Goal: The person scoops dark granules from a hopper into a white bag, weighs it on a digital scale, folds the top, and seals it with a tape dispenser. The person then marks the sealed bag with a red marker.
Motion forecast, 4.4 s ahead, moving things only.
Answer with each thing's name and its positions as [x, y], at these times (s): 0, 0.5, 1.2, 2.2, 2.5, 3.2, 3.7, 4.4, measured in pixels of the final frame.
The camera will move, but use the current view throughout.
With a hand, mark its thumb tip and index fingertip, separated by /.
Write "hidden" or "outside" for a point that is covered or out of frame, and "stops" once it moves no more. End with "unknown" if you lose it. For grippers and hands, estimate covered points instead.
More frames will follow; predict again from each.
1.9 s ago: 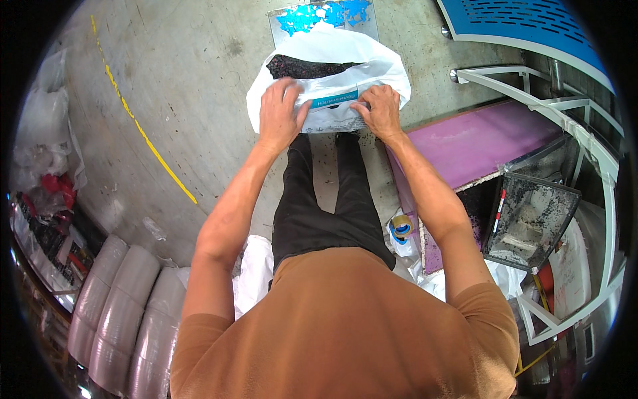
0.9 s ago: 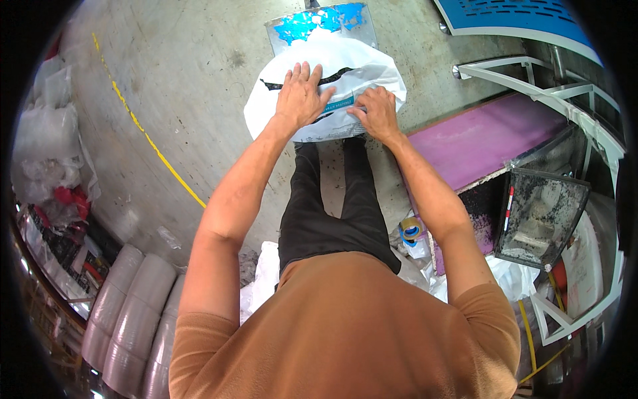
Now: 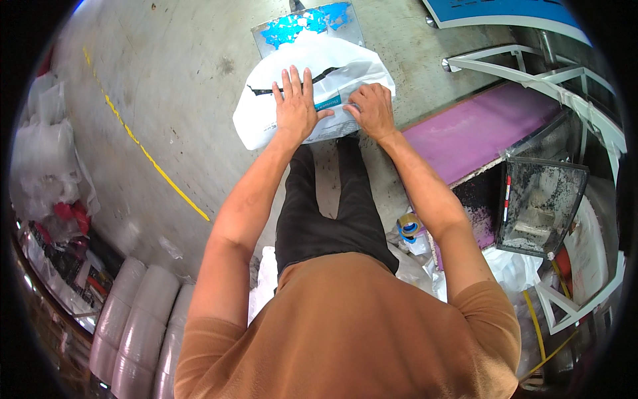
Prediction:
blue tape dispenser with tape roll: [408, 226] [408, 226] [408, 226] [403, 231] [393, 228] [356, 91] [332, 50] [350, 41]
left hand: [332, 111]/[305, 70] [324, 109]/[299, 71] [305, 105]/[285, 65] [318, 106]/[293, 65] [321, 111]/[293, 71] [335, 113]/[310, 73] [337, 113]/[314, 73] unknown
right hand: [347, 109]/[352, 101] [413, 145]/[423, 141] [482, 209]/[480, 210] [394, 223]/[387, 220] [386, 223]/[378, 216] [379, 99]/[363, 96] [327, 37]/[332, 32] [346, 23]/[350, 30]

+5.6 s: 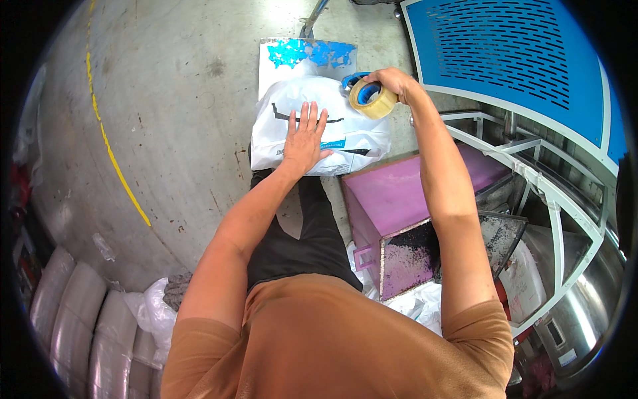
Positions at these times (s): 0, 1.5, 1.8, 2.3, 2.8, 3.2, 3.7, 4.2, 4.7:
white plastic bag of dark granules: hidden [327, 125] [327, 125] [325, 126] [317, 127] [317, 128] [315, 130] [315, 136] [320, 137]
blue tape dispenser with tape roll: [369, 96] [353, 111] [356, 109] [346, 114] [350, 111] [350, 112] [352, 114] [354, 125] [380, 158]
right hand: [364, 79]/[364, 83] [348, 118]/[366, 97] [348, 119]/[365, 97] [348, 112]/[358, 96] [352, 101]/[356, 95] [352, 100]/[356, 94] [353, 105]/[357, 99] [357, 119]/[361, 105] [383, 158]/[393, 139]

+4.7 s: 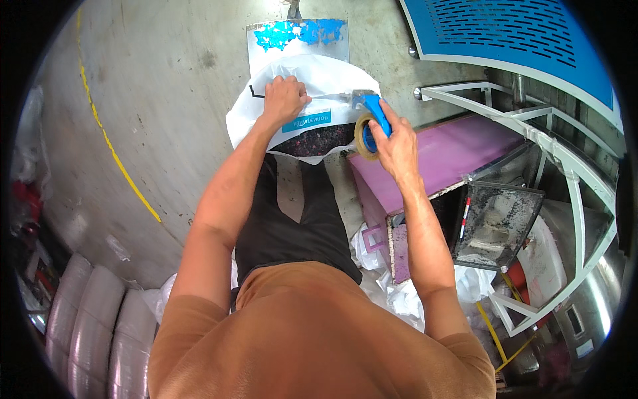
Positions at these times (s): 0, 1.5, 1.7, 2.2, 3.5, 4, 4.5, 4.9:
blue tape dispenser with tape roll: [371, 124] [345, 97] [340, 103] [341, 107] [352, 137] stops
left hand: [307, 99]/[301, 98] [326, 55]/[323, 54] [321, 64]/[318, 56] [317, 117]/[319, 78] [329, 152]/[327, 131] [326, 146]/[325, 143] [320, 143]/[335, 95] [326, 144]/[325, 133]
right hand: [373, 123]/[383, 102] [346, 102]/[355, 79] [342, 106]/[351, 85] [342, 110]/[349, 88] [352, 149]/[357, 124] [350, 149]/[357, 125] [350, 141]/[358, 118] [351, 146]/[357, 123]

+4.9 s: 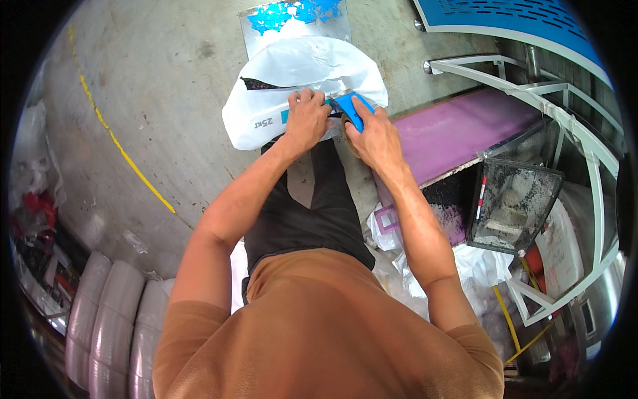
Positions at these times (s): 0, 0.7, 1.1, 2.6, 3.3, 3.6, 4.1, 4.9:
blue tape dispenser with tape roll: [351, 112] [353, 117] [356, 127] hidden [396, 195] [378, 185] [327, 203] [342, 147]
left hand: [328, 123]/[326, 112] [322, 110]/[325, 107] [320, 109]/[323, 108] [318, 110]/[320, 109] [268, 128]/[259, 94] [241, 146]/[227, 116] [275, 163]/[291, 170] [278, 15]/[275, 20]
right hand: [351, 124]/[357, 99] [351, 137]/[359, 107] [356, 152]/[362, 119] [360, 164]/[362, 160] [402, 195]/[411, 184] [393, 192]/[391, 177] [340, 216]/[347, 180] [337, 172]/[349, 141]

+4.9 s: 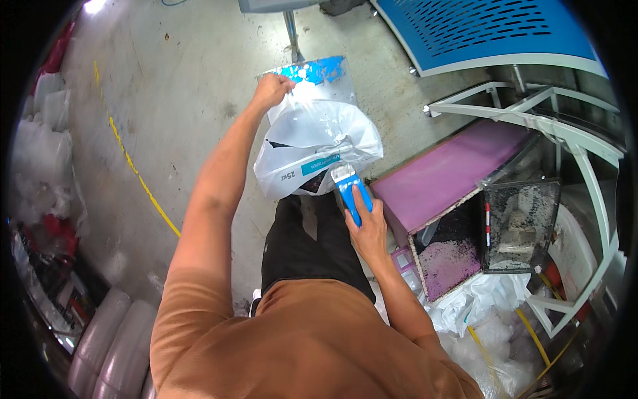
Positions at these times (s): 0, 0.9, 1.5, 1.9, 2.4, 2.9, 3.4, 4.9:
blue tape dispenser with tape roll: [352, 194] [346, 185] [351, 199] [362, 219] [374, 222] [385, 224] [356, 221] [324, 183]
left hand: [291, 84]/[289, 88] [323, 193]/[317, 190] [312, 176]/[311, 178] [312, 174]/[311, 175] [314, 175]/[311, 175] [297, 191]/[291, 190] [337, 178]/[336, 196] [263, 107]/[259, 101]
right hand: [349, 214]/[356, 188] [347, 205]/[351, 178] [353, 220]/[354, 194] [364, 239]/[365, 215] [363, 219]/[363, 215] [396, 225]/[393, 219] [364, 224]/[368, 201] [327, 200]/[328, 174]

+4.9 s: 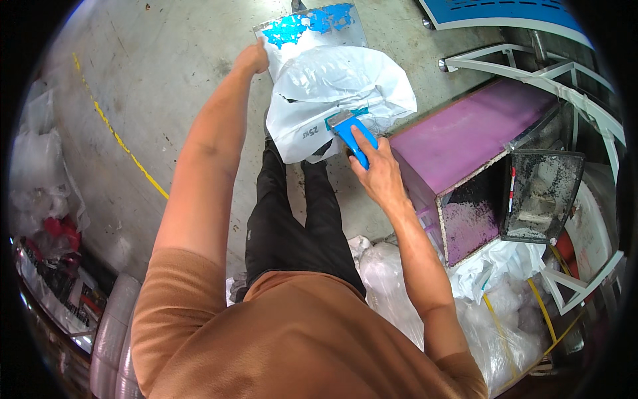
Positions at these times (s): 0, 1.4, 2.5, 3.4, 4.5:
blue tape dispenser with tape roll: [352, 138] [365, 166] [394, 243] [343, 177] [333, 142]
left hand: [268, 55]/[263, 49] [315, 143]/[314, 140] [308, 143]/[305, 139] [325, 131]/[325, 145] [287, 141]/[278, 155]
right hand: [355, 158]/[357, 127] [366, 188]/[366, 159] [396, 237]/[398, 230] [347, 193]/[353, 161] [333, 169]/[337, 136]

